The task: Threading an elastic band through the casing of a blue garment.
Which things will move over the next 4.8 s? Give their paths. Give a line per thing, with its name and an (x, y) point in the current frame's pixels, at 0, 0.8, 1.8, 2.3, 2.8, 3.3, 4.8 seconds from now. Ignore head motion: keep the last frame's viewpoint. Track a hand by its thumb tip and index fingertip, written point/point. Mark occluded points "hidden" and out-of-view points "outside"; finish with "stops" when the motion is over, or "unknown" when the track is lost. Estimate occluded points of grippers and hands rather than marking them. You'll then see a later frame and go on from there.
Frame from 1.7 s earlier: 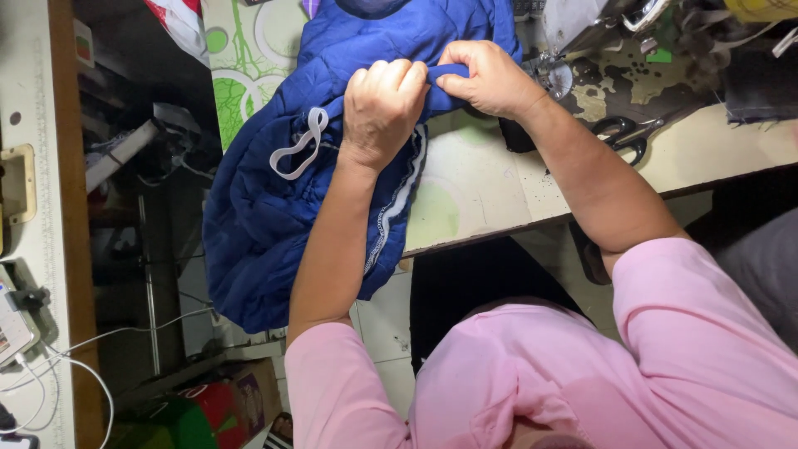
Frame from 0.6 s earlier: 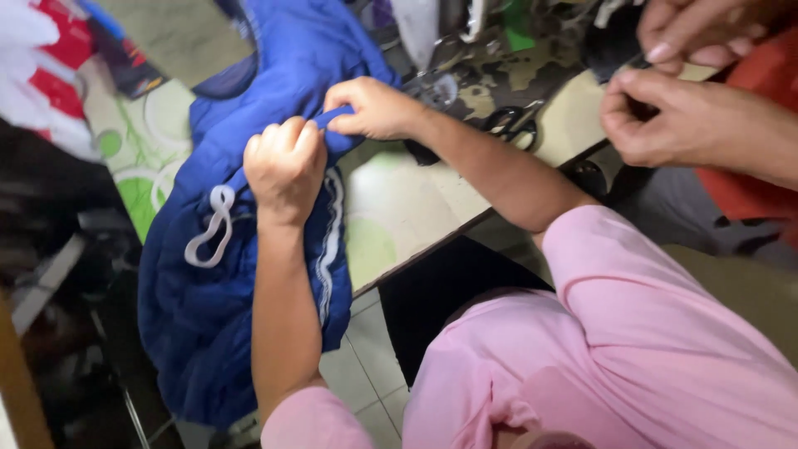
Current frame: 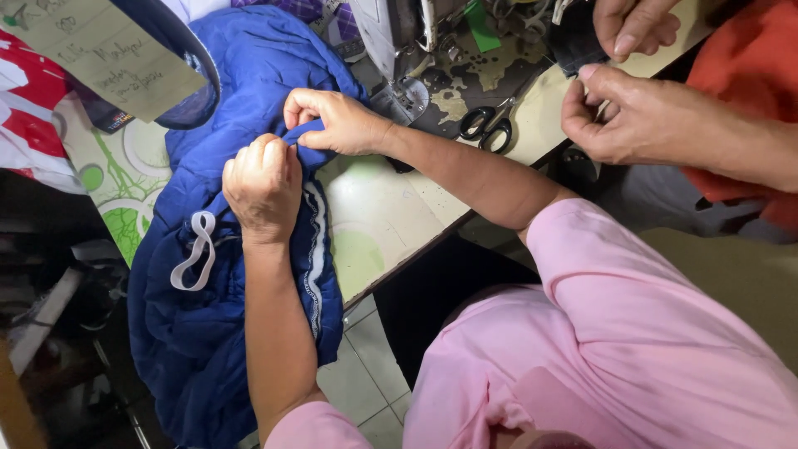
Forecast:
blue quilted garment: (231, 218) (226, 255) stops
white elastic band: (194, 252) (208, 247) (216, 240) (221, 237) (227, 237) (220, 237) (211, 242)
right hand: (300, 145)/(288, 127) (307, 147)/(296, 132) (299, 151)/(290, 137) (293, 155)/(293, 140) (289, 153)/(288, 141) (288, 131)/(290, 138) (292, 133)/(291, 136)

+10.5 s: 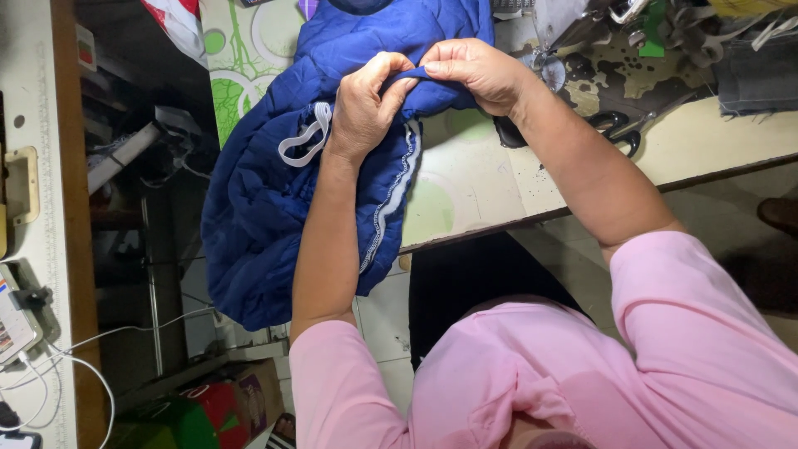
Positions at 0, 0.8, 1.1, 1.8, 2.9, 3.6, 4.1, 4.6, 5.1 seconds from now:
left hand: (412, 77)/(409, 71) (412, 73)/(414, 63) (409, 68)/(413, 63) (407, 71)/(414, 68) (408, 72)/(409, 85) (408, 74)/(409, 98) (413, 73)/(413, 83) (410, 71)/(409, 76) (410, 72)/(411, 76)

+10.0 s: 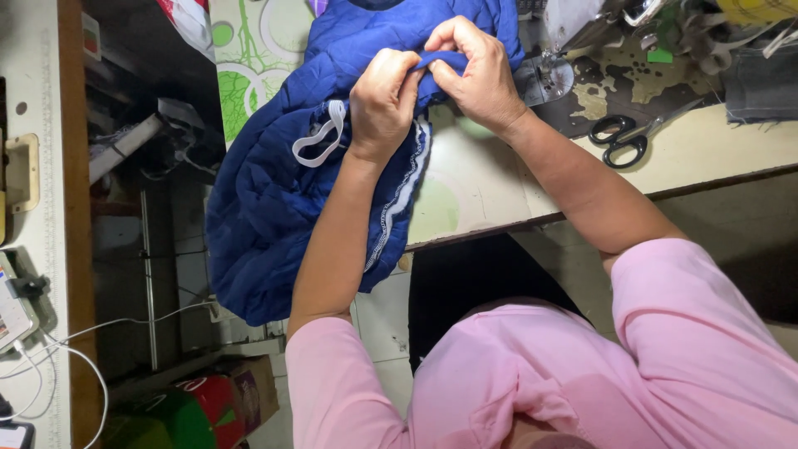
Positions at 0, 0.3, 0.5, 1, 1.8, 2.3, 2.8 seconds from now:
white elastic band: (320, 136) (317, 137) (317, 137) (322, 134) (310, 127) (299, 128) (294, 132)
left hand: (417, 64)/(420, 63) (418, 67)/(420, 66) (418, 69)/(421, 67) (416, 65)/(415, 71) (416, 77)/(416, 85) (419, 90)/(418, 81) (414, 74)/(410, 75)
right hand: (442, 63)/(432, 51) (441, 63)/(433, 62) (440, 65)/(434, 63) (435, 62)/(431, 59) (435, 69)/(439, 74) (437, 87)/(439, 79) (442, 69)/(436, 70)

